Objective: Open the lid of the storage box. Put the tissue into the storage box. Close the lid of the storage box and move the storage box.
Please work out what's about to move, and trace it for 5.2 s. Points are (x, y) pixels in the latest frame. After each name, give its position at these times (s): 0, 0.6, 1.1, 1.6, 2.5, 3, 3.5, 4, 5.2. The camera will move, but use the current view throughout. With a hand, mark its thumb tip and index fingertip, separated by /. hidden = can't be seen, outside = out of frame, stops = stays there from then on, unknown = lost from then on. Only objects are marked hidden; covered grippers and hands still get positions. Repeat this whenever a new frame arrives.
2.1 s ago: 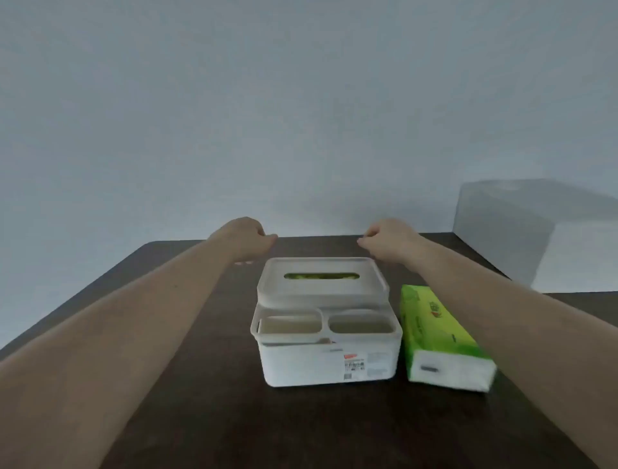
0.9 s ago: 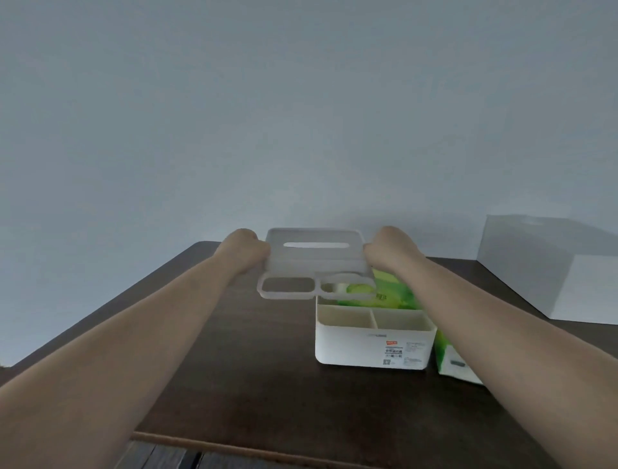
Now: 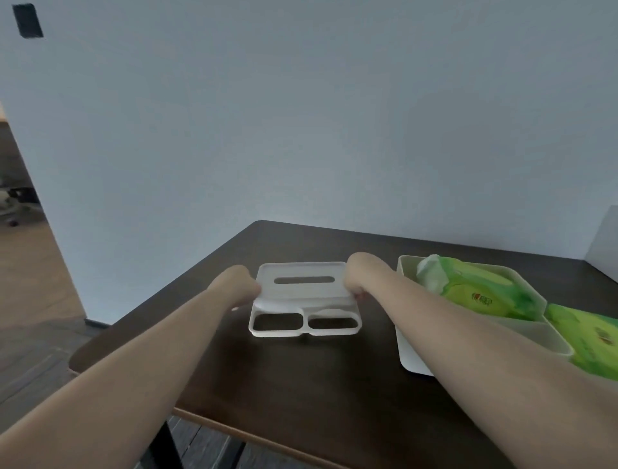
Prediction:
white slotted box lid: (305, 296) (314, 297) (314, 297) (314, 297) (314, 297) (314, 297) (314, 297) (314, 297) (463, 249)
crumpled green tissue pack: (478, 289) (478, 289) (478, 289) (487, 281) (415, 253) (404, 263) (394, 274) stops
full green tissue pack: (589, 340) (589, 340) (589, 340) outside (563, 232) (487, 278) (492, 289) stops
left hand: (245, 292)/(245, 294) (303, 258)/(301, 261) (463, 247)/(426, 267) (435, 248)/(440, 251) (382, 246)/(378, 254) (360, 258)/(358, 264) (321, 258)/(321, 264) (246, 273)/(240, 288) (373, 232)/(379, 242)
right hand: (359, 291)/(360, 294) (386, 249)/(390, 260) (544, 266)/(543, 274) (556, 336)/(580, 301) (519, 240)/(522, 175) (458, 293)/(415, 244) (440, 273)/(428, 248) (331, 254)/(336, 252) (496, 234)/(508, 240)

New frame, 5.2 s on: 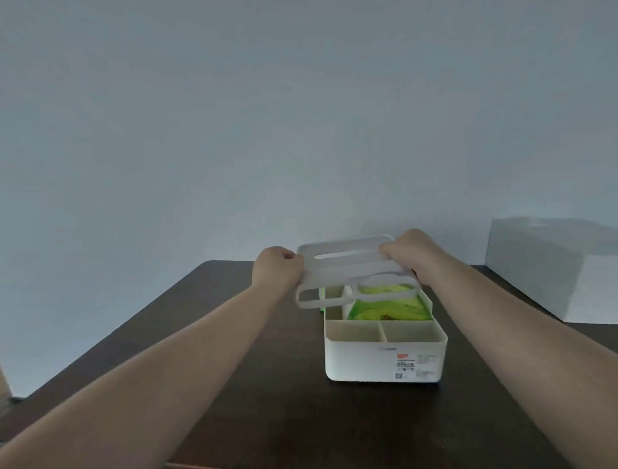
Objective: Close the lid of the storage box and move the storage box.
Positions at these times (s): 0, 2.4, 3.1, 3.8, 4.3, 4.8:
white slotted box lid: (352, 269) (380, 305) (380, 308) (398, 303) (478, 250) (478, 244)
white storage box: (382, 337) (382, 337) (380, 343) (397, 339) (472, 280) (477, 268)
full green tissue pack: (386, 306) (386, 306) (380, 297) (398, 293) (477, 241) (477, 237)
left hand: (293, 262)/(298, 271) (327, 284)/(321, 295) (340, 289)/(318, 303) (341, 322)/(343, 330) (425, 266)/(429, 271) (439, 267)/(444, 268)
right hand: (389, 254)/(395, 258) (422, 285)/(424, 298) (414, 288)/(423, 297) (457, 332)/(455, 335) unknown

